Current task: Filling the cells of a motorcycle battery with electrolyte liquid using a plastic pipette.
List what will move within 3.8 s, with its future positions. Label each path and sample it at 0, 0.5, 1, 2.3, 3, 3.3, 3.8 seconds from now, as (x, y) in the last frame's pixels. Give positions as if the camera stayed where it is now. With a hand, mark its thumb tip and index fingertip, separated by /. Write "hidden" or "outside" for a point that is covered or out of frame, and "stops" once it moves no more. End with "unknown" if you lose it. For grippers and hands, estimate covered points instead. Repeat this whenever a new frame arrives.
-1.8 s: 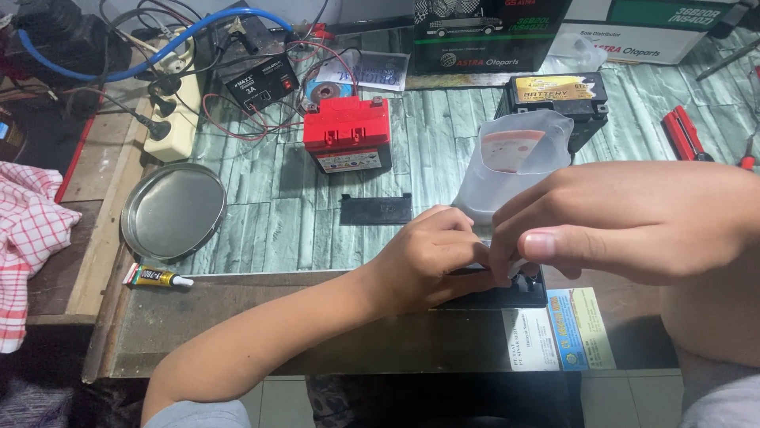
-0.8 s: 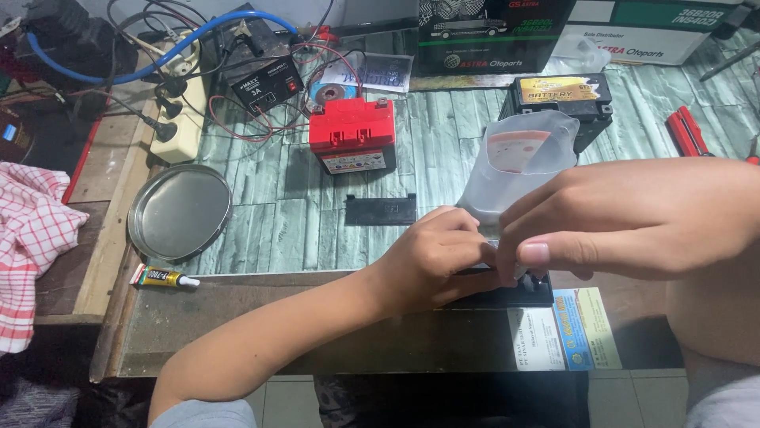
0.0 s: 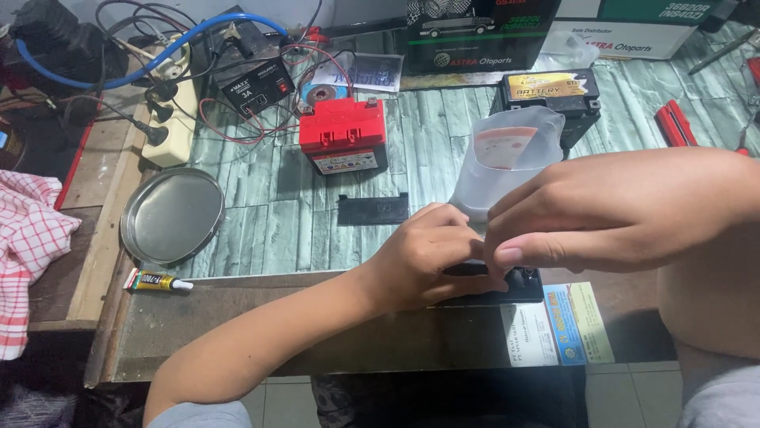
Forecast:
left hand: (497, 281)/(494, 270) (495, 270)/(501, 262) (500, 276)/(499, 264) (486, 321)/(500, 240) (486, 317)/(503, 234) stops
right hand: (501, 264)/(514, 291) (529, 248)/(535, 249) (528, 231)/(535, 228) (513, 253)/(476, 266) (542, 239)/(492, 276) (536, 227)/(498, 270) (529, 261)/(502, 289)

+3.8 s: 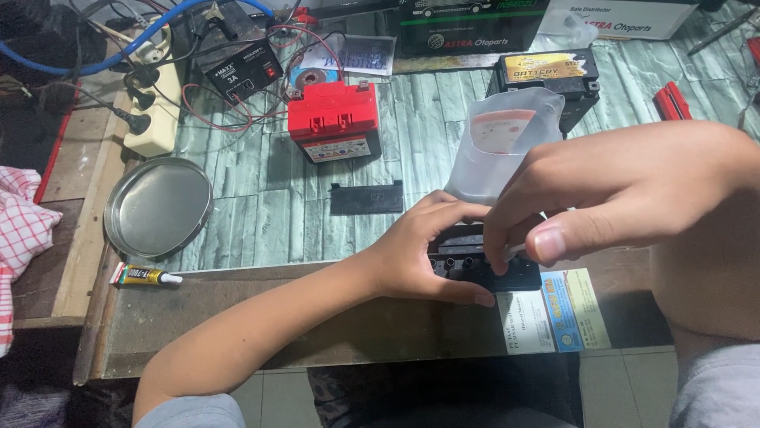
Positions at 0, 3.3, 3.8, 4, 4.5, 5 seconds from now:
thin clear plastic syringe (pipette): (518, 250) hidden hidden hidden (645, 74) (590, 121)

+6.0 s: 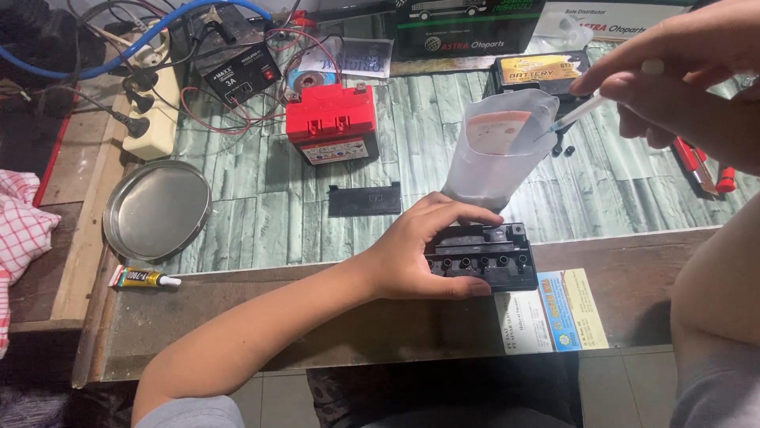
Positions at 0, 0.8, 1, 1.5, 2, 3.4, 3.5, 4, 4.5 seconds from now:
thin clear plastic syringe (pipette): (597, 100) (621, 141) (626, 192) (553, 229) (529, 219) (533, 232) (540, 230) (523, 242) hidden
right hand: (625, 97)/(585, 91) (686, 109)/(627, 106) (663, 200)/(609, 180) (551, 223)/(553, 211) (526, 220)/(510, 217) (558, 229)/(524, 236) (556, 237)/(514, 238) (546, 250)/(501, 239) (536, 267)/(496, 264)

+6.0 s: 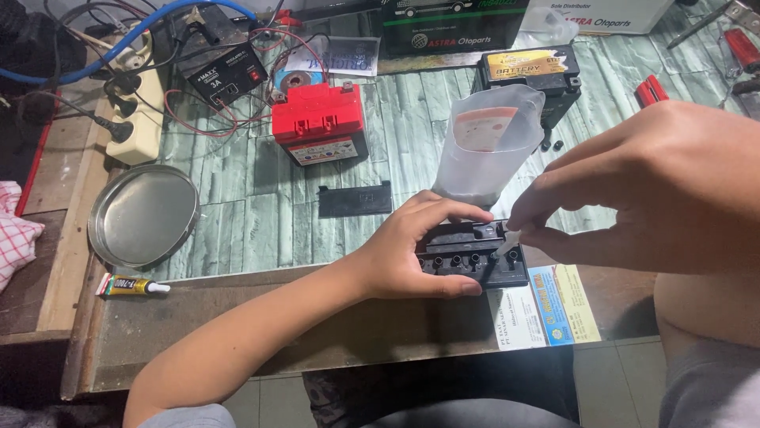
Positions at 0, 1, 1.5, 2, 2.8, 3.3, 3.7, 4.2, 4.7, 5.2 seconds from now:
thin clear plastic syringe (pipette): (511, 241) (536, 254) (520, 242) (497, 252) (517, 244) (521, 246) (535, 239) (542, 240) (535, 240) (532, 241)
left hand: (473, 290)/(488, 221) (473, 290)/(488, 221) (474, 290)/(489, 223) (472, 285)/(488, 222) (485, 280)/(500, 222) (513, 254)/(513, 251) (514, 255)/(509, 248) stops
right hand: (529, 235)/(519, 233) (552, 266)/(532, 246) (531, 250)/(502, 238) (520, 253)/(501, 254) (524, 252)/(553, 237) (524, 249)/(566, 235) (527, 239)/(570, 222) (530, 239)/(567, 223) (530, 239)/(561, 225) (526, 238)/(554, 224)

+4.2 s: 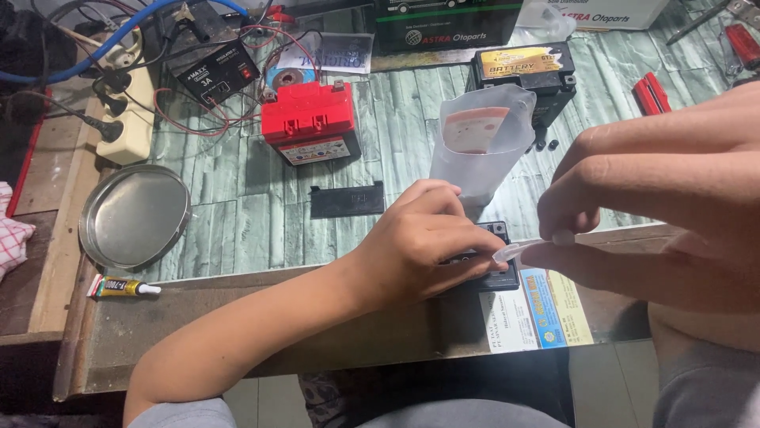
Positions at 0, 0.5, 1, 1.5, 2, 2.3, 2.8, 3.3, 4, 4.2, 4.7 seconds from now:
thin clear plastic syringe (pipette): (527, 246) (520, 245) (518, 247) (510, 245) (514, 243) (520, 239) (517, 224) (502, 249) (507, 250) (508, 250) (513, 248)
left hand: (501, 260)/(496, 253) (499, 260)/(493, 252) (498, 261)/(492, 252) (495, 258)/(495, 250) (497, 256)/(492, 250) (498, 261)/(495, 252) (499, 292)/(500, 240) stops
right hand: (513, 246)/(551, 230) (513, 246)/(544, 232) (509, 245)/(538, 231) (511, 241)/(536, 231) (526, 232)/(539, 218) (522, 249)/(509, 209) (497, 236)/(514, 263) (500, 225)/(509, 275) (506, 239)/(526, 278) (512, 242)/(508, 274) (512, 231)/(507, 274)

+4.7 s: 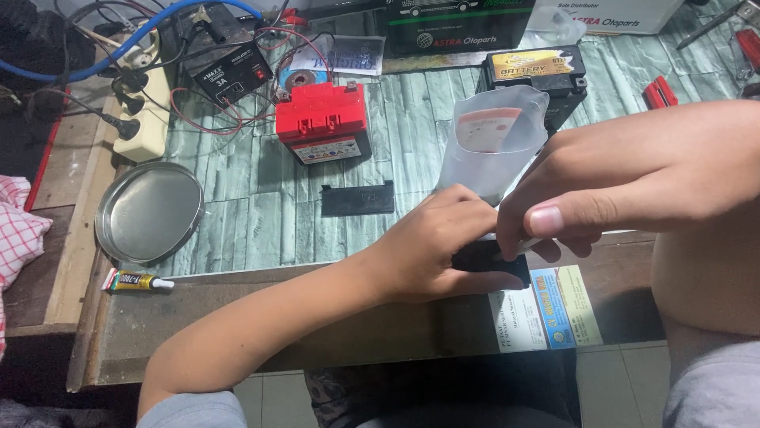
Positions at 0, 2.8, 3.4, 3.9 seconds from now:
thin clear plastic syringe (pipette): (527, 244) hidden (578, 91) (564, 90)
left hand: (514, 288)/(511, 248) (514, 295)/(523, 197) stops

